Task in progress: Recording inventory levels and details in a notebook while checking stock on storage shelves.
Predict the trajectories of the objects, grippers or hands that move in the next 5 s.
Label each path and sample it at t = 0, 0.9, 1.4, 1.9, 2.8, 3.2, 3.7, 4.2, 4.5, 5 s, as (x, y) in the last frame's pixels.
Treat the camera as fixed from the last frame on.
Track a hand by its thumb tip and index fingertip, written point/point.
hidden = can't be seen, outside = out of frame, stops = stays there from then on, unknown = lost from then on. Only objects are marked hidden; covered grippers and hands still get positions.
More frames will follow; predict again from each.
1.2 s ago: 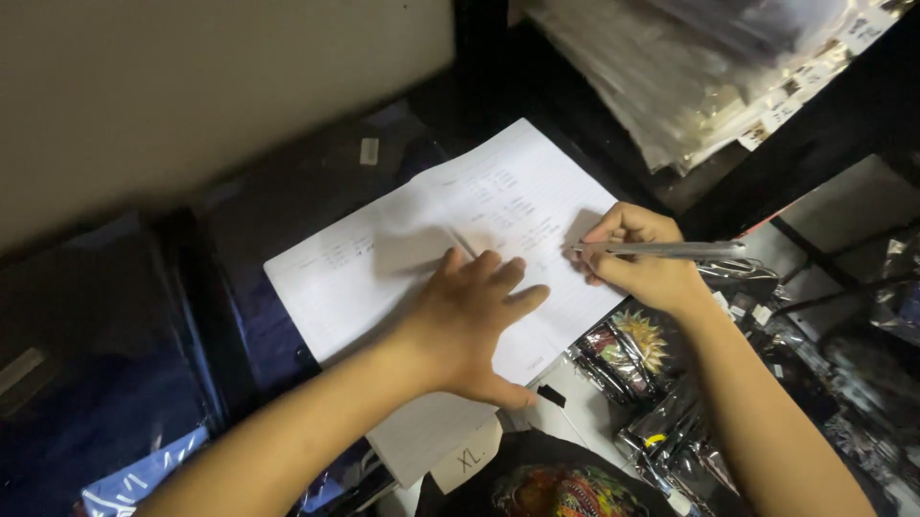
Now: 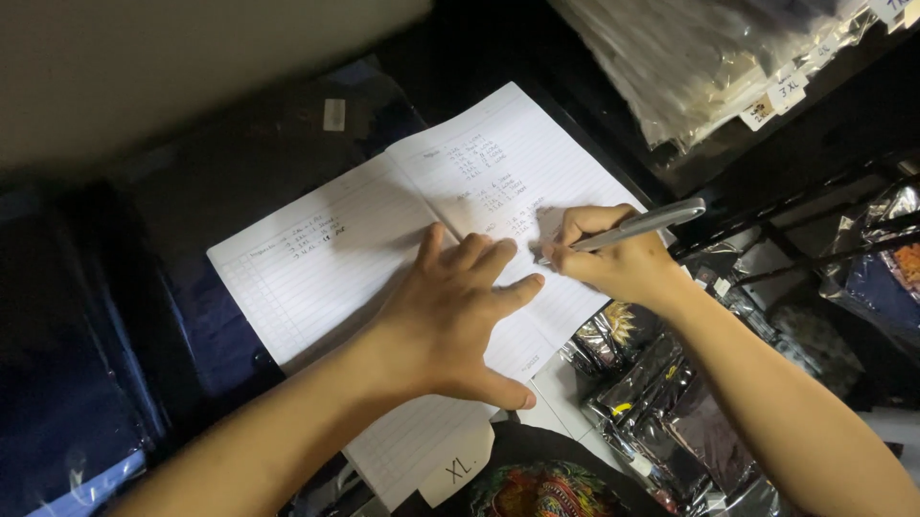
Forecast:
silver pen: (625, 230) (623, 237) (625, 236) (626, 232) (628, 234) (652, 225) (634, 224) (632, 226) (666, 216) (674, 210)
left hand: (525, 403)/(531, 282) (526, 404)/(536, 279) (527, 403)/(538, 278) (527, 403)/(537, 278) (534, 402)/(539, 276) (532, 403)/(540, 277) (533, 402)/(542, 276) (534, 404)/(541, 276) (532, 403)/(540, 275) (528, 351)/(518, 268)
right hand: (547, 253)/(577, 265) (545, 258)/(575, 268) (546, 252)/(575, 262) (544, 249)/(575, 262) (550, 254)/(574, 262) (562, 238)/(594, 255) (552, 243)/(585, 255) (554, 243)/(579, 254) (588, 221)/(616, 238) (599, 206)/(610, 225)

